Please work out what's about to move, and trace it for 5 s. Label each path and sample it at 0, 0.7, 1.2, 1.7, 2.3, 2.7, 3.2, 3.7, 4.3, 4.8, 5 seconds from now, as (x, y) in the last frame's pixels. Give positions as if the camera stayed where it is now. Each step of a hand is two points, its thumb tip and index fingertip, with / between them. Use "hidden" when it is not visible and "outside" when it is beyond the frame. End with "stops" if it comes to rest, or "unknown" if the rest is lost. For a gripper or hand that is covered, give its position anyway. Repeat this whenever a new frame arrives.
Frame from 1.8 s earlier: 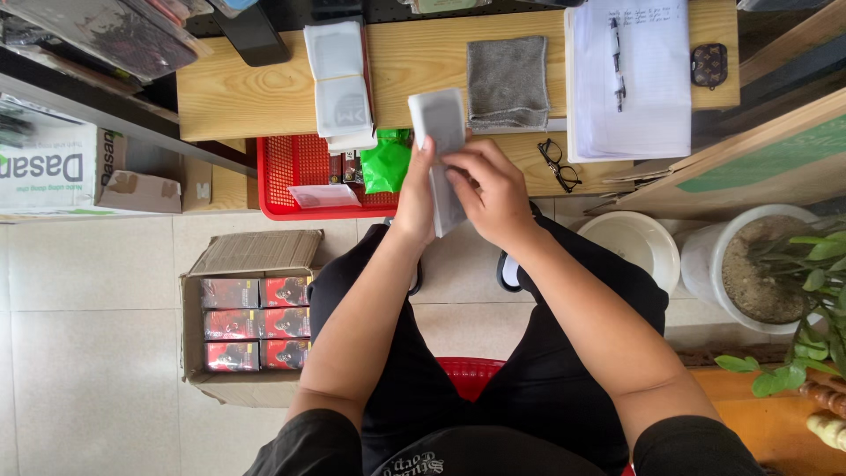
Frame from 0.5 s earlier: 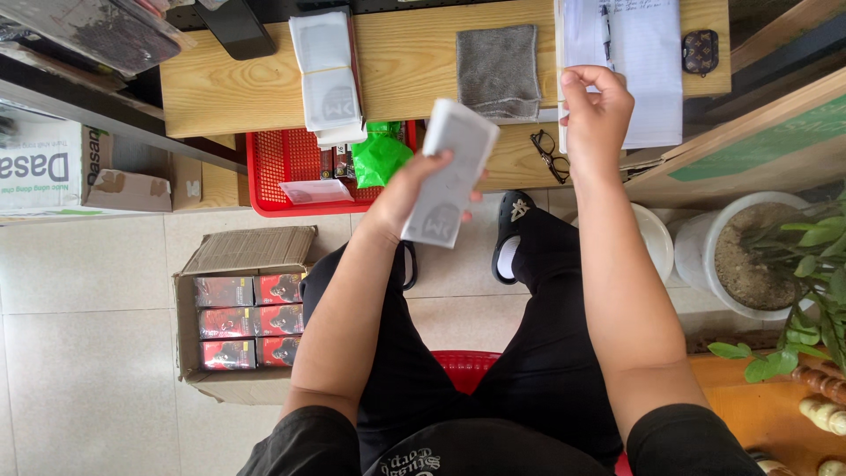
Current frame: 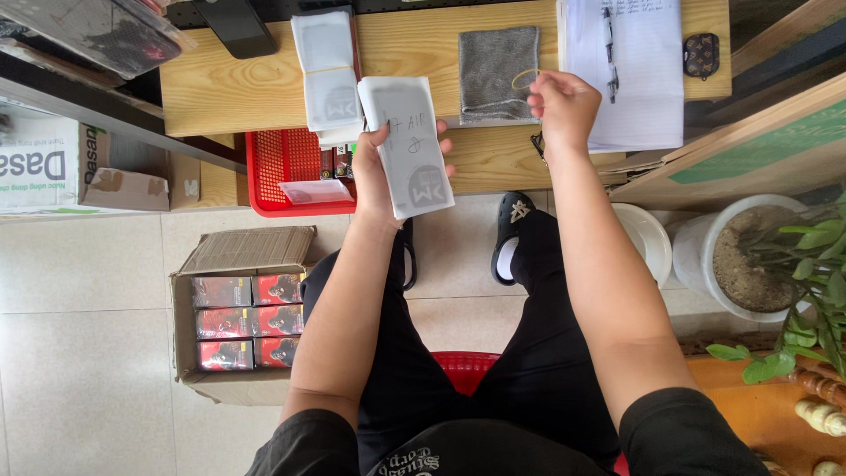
yellow rubber band: (525, 81) (503, 78) stops
white sleeve with handwritten label: (407, 147) (423, 122) (452, 94) (508, 85) (473, 92) (405, 177) (427, 169) (445, 206) (506, 256) (509, 261) (495, 248)
white sleeve pack with grey logo: hidden (381, 95) (414, 95) (418, 91) (416, 77) stops
black glass screen protector with eagle print: hidden hidden hidden hidden hidden hidden (419, 96) (449, 130) (532, 187) (597, 135) (517, 181)
left hand: (385, 136)/(428, 117) (415, 113)/(430, 102) (433, 107)/(441, 101) (405, 92)/(394, 86) (414, 90)/(437, 79) (356, 155)/(444, 144) (377, 149)/(472, 155) (397, 170)/(496, 195) (472, 210)/(556, 244) (498, 231)/(562, 248) (466, 198)/(549, 226)
right hand: (541, 87)/(535, 80) (438, 162)/(450, 153) (476, 132)/(474, 132) (528, 119)/(519, 125) (494, 135)/(491, 140) (432, 236)/(435, 248) (436, 216)/(438, 225) (516, 178)/(489, 162) (602, 170)/(535, 128) (684, 100)/(643, 65) (586, 120)/(536, 103)

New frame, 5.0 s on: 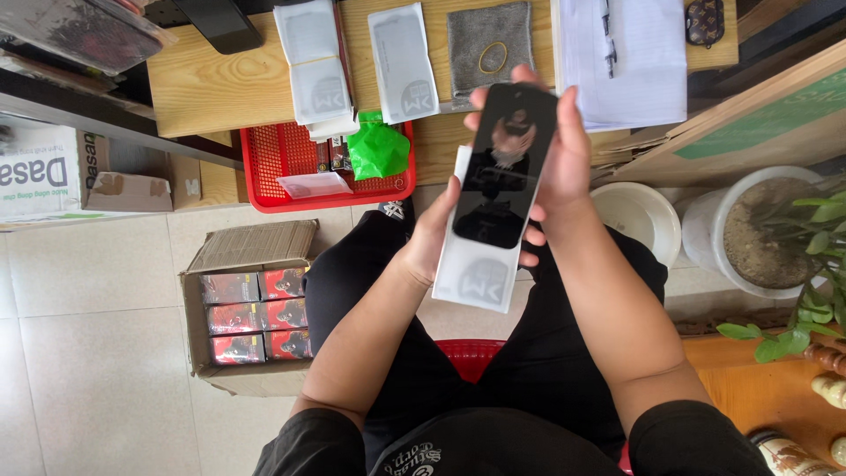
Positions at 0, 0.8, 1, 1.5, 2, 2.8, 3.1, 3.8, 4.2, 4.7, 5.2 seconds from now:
white sleeve with handwritten label: (484, 235) (452, 201) (446, 198) (417, 188) (372, 168) (424, 193) (395, 183) (390, 181) (428, 196) (405, 182) (422, 195)
black glass screen protector with eagle print: (505, 165) (454, 196) (450, 192) (423, 179) (376, 161) (437, 187) (409, 173) (401, 171) (443, 196) (412, 174) (435, 189)
left hand: (452, 186)/(540, 210) (417, 167)/(485, 165) (414, 163)/(475, 161) (385, 153)/(442, 141) (325, 139)/(399, 123) (409, 163)/(449, 155) (367, 150)/(425, 137) (357, 147)/(422, 134) (417, 168)/(460, 177) (370, 151)/(435, 144) (384, 144)/(454, 143)
right hand: (574, 97)/(519, 81) (504, 159)/(472, 107) (480, 183)/(459, 121) (441, 231)/(409, 177) (395, 301)/(365, 257) (445, 213)/(430, 149) (413, 267)/(383, 210) (409, 281)/(371, 242) (464, 220)/(428, 164) (420, 285)/(386, 229) (431, 252)/(400, 196)

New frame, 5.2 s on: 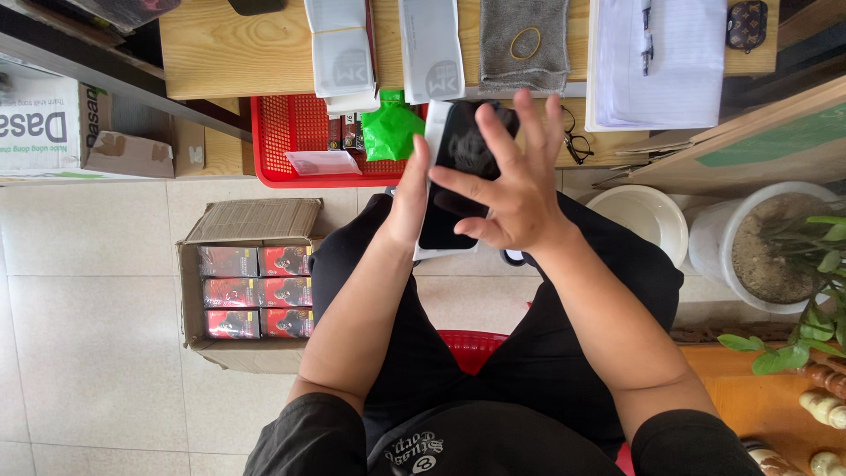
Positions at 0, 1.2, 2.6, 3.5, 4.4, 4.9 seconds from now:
white sleeve with handwritten label: (449, 181) (453, 184) (383, 136) (378, 142) (391, 147) (406, 150)
black glass screen protector with eagle print: (464, 176) (467, 175) (383, 119) (380, 120) (410, 128) (427, 143)
left hand: (415, 124)/(488, 129) (432, 159)/(495, 144) (341, 107)/(388, 68) (320, 107)/(338, 64) (381, 119)/(368, 62) (418, 124)/(415, 70)
right hand: (456, 241)/(428, 180) (520, 185)/(520, 103) (479, 249)/(430, 204) (467, 232)/(438, 173) (459, 264)/(423, 202) (465, 280)/(422, 233)

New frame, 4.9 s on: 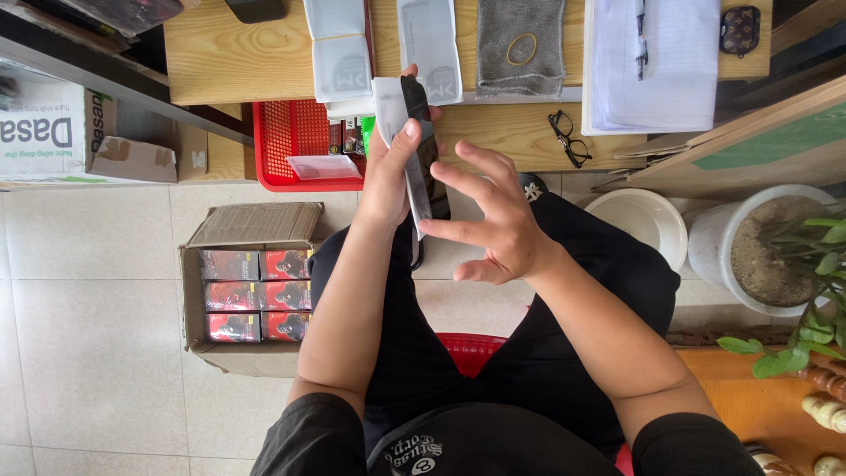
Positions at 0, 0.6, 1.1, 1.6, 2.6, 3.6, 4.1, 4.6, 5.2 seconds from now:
white sleeve with handwritten label: (403, 155) (461, 188) (465, 179) (460, 170) (435, 155) (455, 162) (458, 161) (449, 157) (481, 163)
black glass screen protector with eagle print: (424, 148) (475, 190) (480, 183) (501, 177) (533, 167) (518, 167) (520, 164) (523, 161) (502, 152)
left hand: (415, 130)/(412, 77) (487, 213)/(486, 122) (501, 215)/(481, 107) (489, 184)/(469, 103) (450, 171)/(471, 128) (471, 151)/(475, 140) (476, 149)/(481, 133) (464, 140)/(470, 127) (512, 191)/(484, 117)
right hand: (461, 282)/(420, 236) (516, 216)/(470, 170) (514, 202)/(495, 131) (523, 146)/(528, 86) (594, 127)/(521, 93) (565, 140)/(516, 97) (574, 115)/(516, 93) (582, 101)/(483, 115) (519, 148)/(529, 89)

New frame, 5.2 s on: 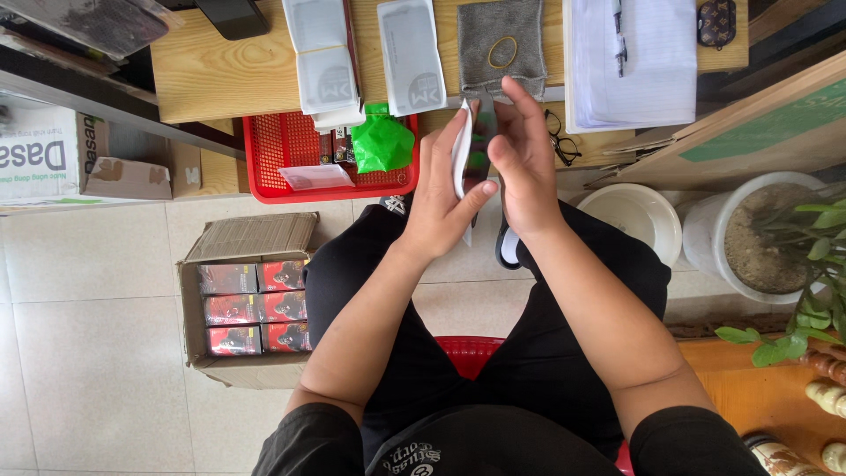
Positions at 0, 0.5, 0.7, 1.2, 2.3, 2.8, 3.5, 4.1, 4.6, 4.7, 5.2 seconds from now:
white sleeve with handwritten label: (461, 165) (418, 177) (416, 178) (420, 181) (448, 195) (467, 214) (463, 179) (469, 185) (483, 199) (479, 191) (469, 175)
black glass screen protector with eagle print: (481, 153) (430, 144) (427, 145) (432, 153) (469, 172) (510, 190) (564, 174) (563, 156) (597, 139) (579, 152) (541, 175)
left hand: (492, 192)/(462, 121) (394, 146)/(453, 128) (383, 148)/(449, 131) (393, 149)/(452, 135) (427, 159)/(491, 154) (471, 184)/(489, 141) (458, 165)/(452, 176) (476, 186)/(461, 190) (484, 211)/(468, 201) (477, 201)/(464, 194) (464, 184)/(456, 181)
right hand: (496, 149)/(504, 91) (498, 144)/(478, 113) (480, 155)/(467, 125) (481, 170)/(467, 146) (515, 164)/(487, 128) (555, 163)/(503, 109) (604, 157)/(552, 101) (599, 136)/(571, 78) (683, 93)/(613, 37) (641, 90)/(564, 60) (546, 121)/(510, 89)

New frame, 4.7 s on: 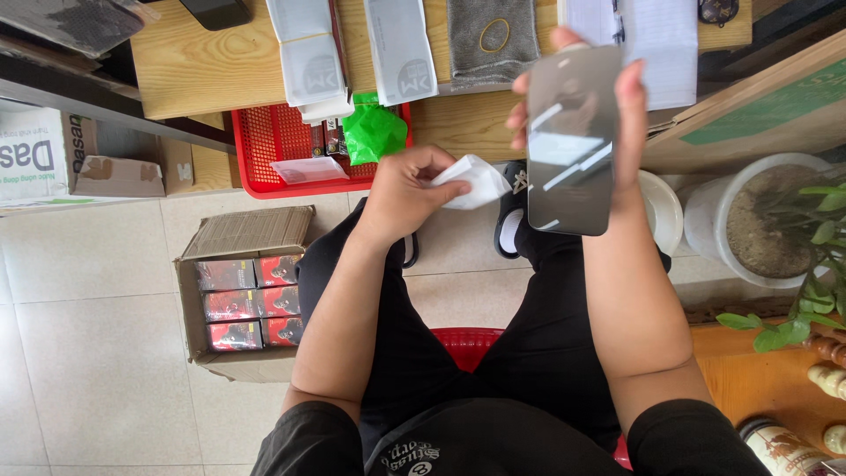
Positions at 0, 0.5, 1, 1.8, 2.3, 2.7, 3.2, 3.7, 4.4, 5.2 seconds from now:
white sleeve with handwritten label: (472, 182) (460, 166) (462, 166) (461, 196) (481, 223) (482, 229) (494, 222) (509, 221) (514, 223) (490, 227)
black glass screen protector with eagle print: (572, 140) (533, 166) (528, 168) (556, 136) (571, 131) (562, 130) (562, 126) (552, 130) (540, 132) (492, 155)
left hand: (469, 193)/(456, 187) (456, 176)/(448, 173) (462, 177)/(452, 176) (456, 174)/(461, 164) (499, 205)/(496, 206) (499, 207)/(500, 208) (502, 203)/(505, 206) (510, 209)/(511, 212) (508, 208)/(512, 209) (486, 186)/(486, 181)
right hand: (637, 74)/(556, 42) (536, 110)/(499, 75) (532, 120)/(498, 73) (601, 79)/(548, 44) (650, 83)/(572, 39) (637, 79)/(561, 45) (638, 74)/(561, 39) (623, 80)/(547, 44) (610, 92)/(542, 50) (536, 111)/(497, 86)

